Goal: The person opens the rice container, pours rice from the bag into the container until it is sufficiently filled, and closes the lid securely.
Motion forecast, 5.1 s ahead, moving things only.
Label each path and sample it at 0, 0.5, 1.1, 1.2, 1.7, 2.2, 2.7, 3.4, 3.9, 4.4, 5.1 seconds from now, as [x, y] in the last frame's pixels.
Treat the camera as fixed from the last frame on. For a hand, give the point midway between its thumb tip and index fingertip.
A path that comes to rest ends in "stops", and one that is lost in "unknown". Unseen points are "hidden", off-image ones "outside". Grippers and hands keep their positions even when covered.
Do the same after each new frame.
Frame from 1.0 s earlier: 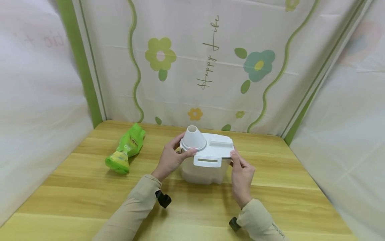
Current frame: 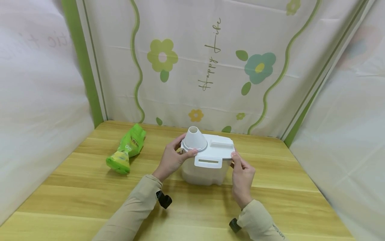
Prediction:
translucent rice container: [205, 173] [205, 173] [205, 173] [205, 173] [205, 173] [206, 173] [207, 173] [204, 173] [203, 175] [200, 178] [199, 178]
left hand: [194, 143] [194, 142] [193, 142] [193, 143] [189, 141] [182, 152] [188, 154] [188, 146] [185, 139] [186, 134] [186, 133]
right hand: [232, 152] [233, 152] [232, 153] [233, 153] [234, 147] [232, 137] [229, 137] [225, 145] [222, 151] [216, 157] [215, 156]

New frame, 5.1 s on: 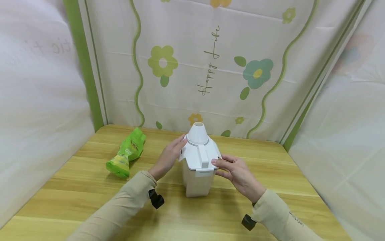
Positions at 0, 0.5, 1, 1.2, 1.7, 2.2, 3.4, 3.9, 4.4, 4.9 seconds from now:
left hand: [185, 137] [184, 136] [178, 145] [181, 148] stops
right hand: [214, 159] [212, 160] [211, 162] [211, 160] [209, 161] [209, 162] [209, 162] [209, 162] [208, 164] [207, 166]

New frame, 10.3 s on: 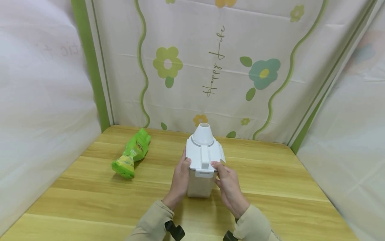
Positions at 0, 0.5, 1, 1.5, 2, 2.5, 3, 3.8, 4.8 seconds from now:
right hand: [210, 168] [212, 167] [213, 165] [221, 155] [219, 155] stops

